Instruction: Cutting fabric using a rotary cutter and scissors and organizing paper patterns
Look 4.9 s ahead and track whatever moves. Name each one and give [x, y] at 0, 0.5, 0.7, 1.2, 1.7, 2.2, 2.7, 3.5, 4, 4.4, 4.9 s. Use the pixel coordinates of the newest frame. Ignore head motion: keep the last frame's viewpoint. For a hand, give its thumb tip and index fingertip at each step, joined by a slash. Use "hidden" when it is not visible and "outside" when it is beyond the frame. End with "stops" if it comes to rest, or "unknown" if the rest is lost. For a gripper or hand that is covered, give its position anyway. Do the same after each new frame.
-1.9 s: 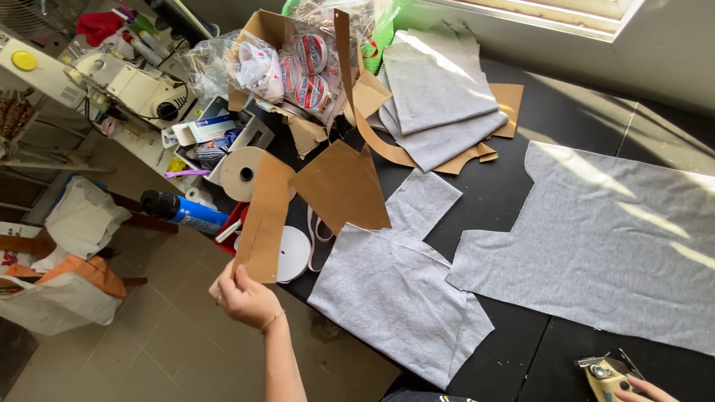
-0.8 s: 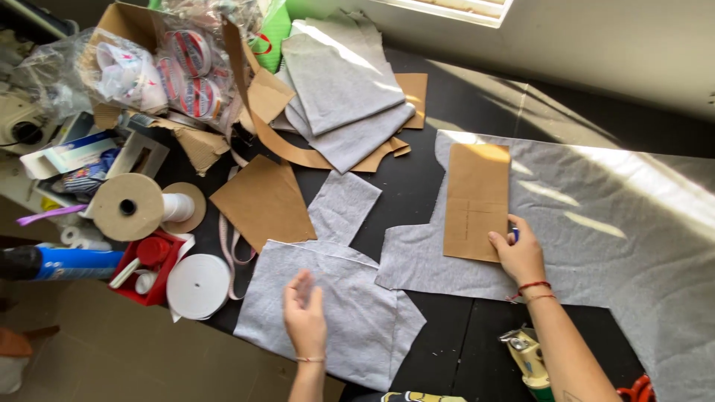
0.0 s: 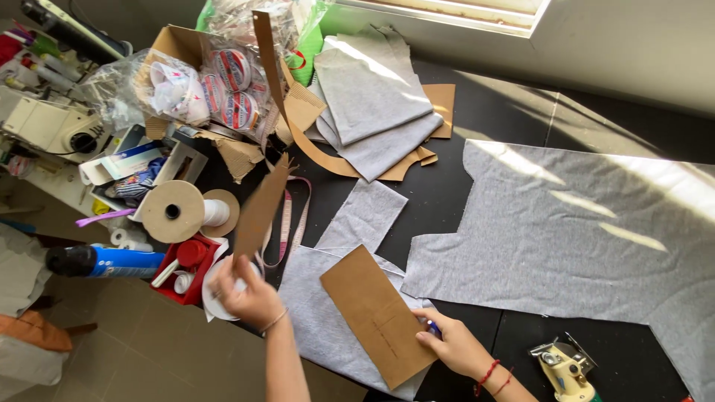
rectangular brown paper pattern: [379, 317] [391, 276] [431, 267] [514, 201] [514, 199] [510, 195] [510, 195] [510, 195] [510, 195] [510, 195] [510, 203]
pentagonal brown paper pattern: [260, 212] [397, 297] [337, 264] [316, 265] [335, 261] [363, 268] [540, 271] [514, 245] [353, 286] [348, 293] [352, 288]
blue pen: [433, 329] [453, 324] [484, 307] [550, 239] [554, 241] [552, 241] [655, 295] [586, 309] [561, 321] [557, 269] [548, 257]
left hand: [245, 256]/[239, 256] [352, 314]/[368, 304] [304, 298]/[291, 293] [301, 300]/[296, 291] [315, 295]/[313, 286] [337, 294]/[335, 284] [489, 252]/[486, 228] [469, 300]/[459, 267] [322, 296]/[321, 288] [314, 301]/[298, 282] [318, 296]/[306, 285]
right hand: [420, 336]/[408, 316] [431, 325]/[426, 301] [467, 303]/[463, 283] [537, 237]/[539, 221] [538, 235]/[546, 217] [531, 239]/[554, 215] [614, 286]/[621, 276] [567, 278]/[577, 273] [538, 289]/[535, 278] [527, 262]/[548, 254] [515, 258]/[541, 249]

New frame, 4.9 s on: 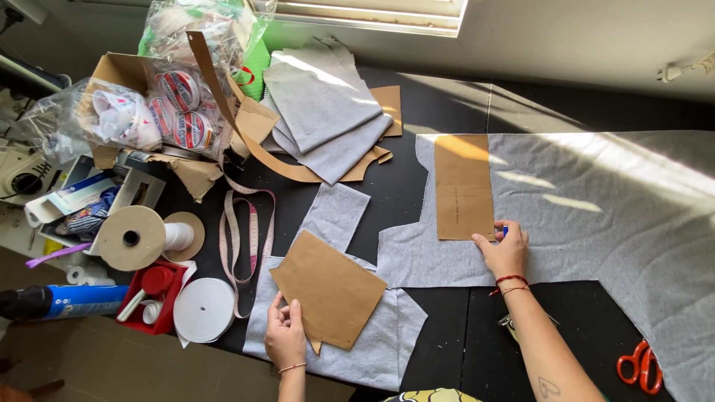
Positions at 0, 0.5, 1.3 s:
blue pen: [503, 232] [502, 233] [497, 268]
right hand: [475, 238]/[496, 226] [475, 237]/[495, 226] [482, 239]/[482, 244]

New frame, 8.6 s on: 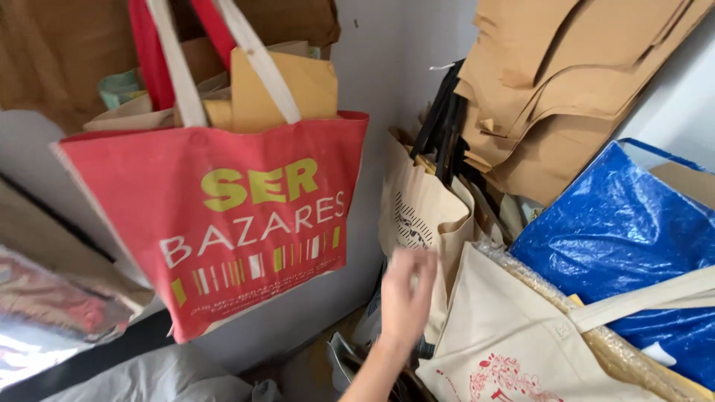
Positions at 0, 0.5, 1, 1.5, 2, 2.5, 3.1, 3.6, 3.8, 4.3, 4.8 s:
cream tote bag with black print: [422, 229] [425, 234] [419, 212] [382, 246] [369, 235] [383, 234] [364, 217] [386, 258] [392, 260] [401, 266] [386, 232]
large pointed brown paper pattern: hidden hidden hidden [426, 184] [426, 184] [448, 184] [406, 172] [388, 144] [378, 139] [397, 135] [446, 162]
left hand: [431, 259]/[433, 262] [417, 207]/[404, 212] [441, 210]/[463, 182] [422, 235]/[422, 235] [398, 251]/[404, 226] [418, 256]/[431, 238] [407, 231]/[410, 199] [361, 172]/[354, 177] [347, 162]/[343, 174] [380, 170]/[367, 185] [423, 244]/[418, 244]

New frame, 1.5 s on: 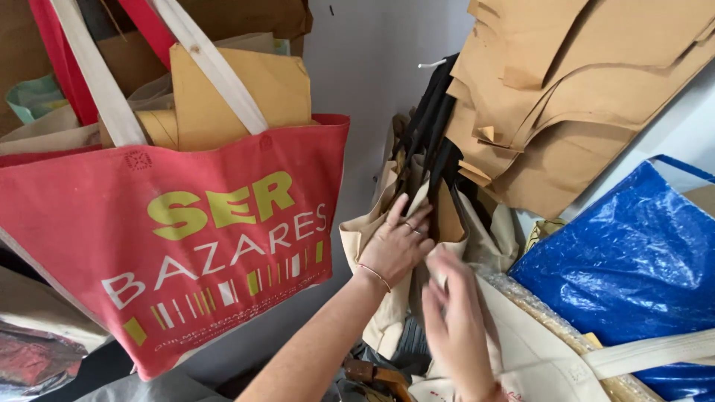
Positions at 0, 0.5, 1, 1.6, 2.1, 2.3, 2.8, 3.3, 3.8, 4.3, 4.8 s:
cream tote bag with black print: [378, 262] [363, 252] [378, 251] [357, 235] [382, 280] [390, 282] [399, 287] [382, 249] [371, 234] [357, 240] [382, 262]
plain cream tote bag with black handles: [480, 234] [480, 234] [480, 234] [480, 234] [480, 234] [480, 234] [480, 234] [480, 234] [455, 248] [440, 250] [470, 291]
large pointed brown paper pattern: [447, 214] [447, 214] [456, 204] [407, 195] [383, 157] [372, 153] [395, 149] [447, 170] [427, 163] [407, 159] [414, 167]
left hand: [421, 249]/[420, 247] [396, 268]/[401, 239] [418, 276]/[431, 253] [406, 248]/[408, 212] [352, 185]/[344, 190] [336, 176]/[332, 188] [374, 187]/[359, 203] [422, 259]/[416, 259] [402, 247]/[397, 248] [419, 259]/[421, 244] [444, 268]/[441, 241]
right hand: [423, 294]/[431, 258] [433, 261]/[443, 250] [494, 212]/[492, 217] [391, 261]/[396, 238] [419, 273]/[409, 264] [426, 276]/[416, 270] [435, 284]/[420, 275] [438, 293]/[430, 292] [458, 247]/[471, 242] [418, 303]/[412, 278] [474, 313]/[490, 272]

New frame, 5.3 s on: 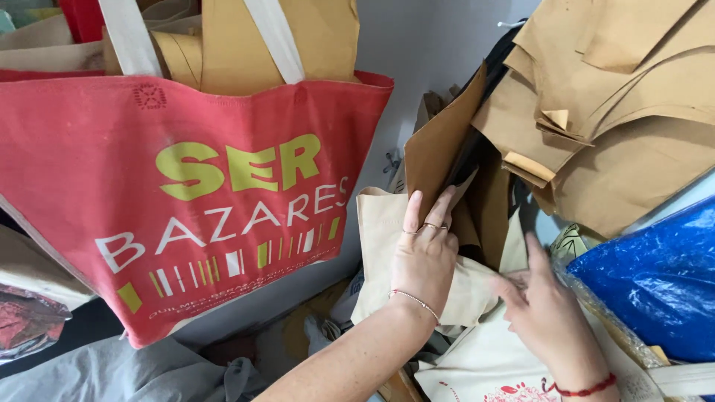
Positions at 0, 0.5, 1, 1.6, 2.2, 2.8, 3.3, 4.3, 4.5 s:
cream tote bag with black print: [382, 246] [386, 246] [365, 221] [364, 217] [388, 221] [396, 254] [387, 249] [388, 260] [374, 254]
plain cream tote bag with black handles: [475, 288] [482, 283] [449, 297] [457, 301] [452, 297] [511, 299] [495, 288] [476, 299] [475, 286]
large pointed brown paper pattern: [439, 140] [442, 143] [416, 127] [406, 124] [429, 128] [462, 156] [452, 153] [456, 155] [441, 149]
curved brown paper pattern: [487, 207] [500, 190] [481, 200] [457, 213] [481, 231] [520, 221] [528, 212] [510, 186] [484, 202]
left hand: [447, 259]/[446, 233] [446, 256]/[448, 234] [461, 220]/[444, 213] [432, 191]/[421, 196] [492, 190]/[487, 216] [505, 294]/[501, 289] [476, 302]/[472, 290] [459, 293]/[469, 284] [446, 284]/[452, 276]
right hand: [494, 278]/[523, 235] [482, 212]/[497, 232] [452, 254]/[453, 247] [483, 318]/[466, 300] [486, 338]/[463, 304] [547, 239]/[550, 227] [583, 231]/[579, 224] [477, 220]/[473, 223] [504, 209]/[500, 205]

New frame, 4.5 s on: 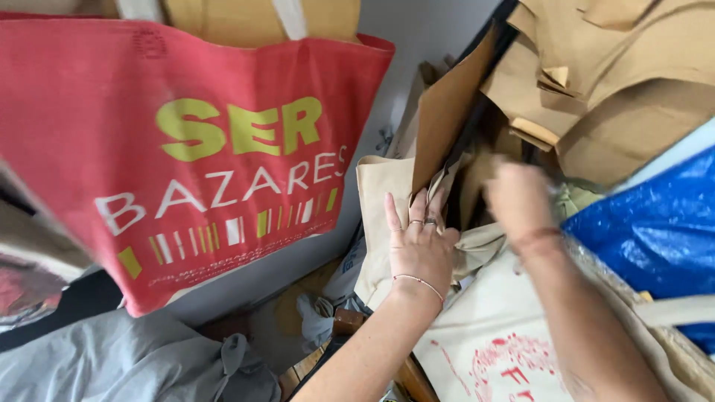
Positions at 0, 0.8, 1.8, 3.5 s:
red SER BAZARES tote bag: [207, 162] [207, 162] [207, 162] [332, 179]
cream tote bag with black print: [380, 218] [389, 211] [423, 218] [438, 215]
plain cream tote bag with black handles: [478, 246] [477, 281] [514, 284] [526, 240]
large pointed brown paper pattern: [449, 112] [450, 109] [486, 112] [497, 139]
curved brown paper pattern: [483, 173] [475, 156] [489, 150] hidden
left hand: [448, 248]/[453, 241] [443, 195]/[438, 179] [479, 217]/[483, 201] [373, 287]/[368, 306]
right hand: [502, 178]/[498, 175] [484, 196]/[493, 161] [490, 267]/[493, 273] [404, 269]/[374, 270]

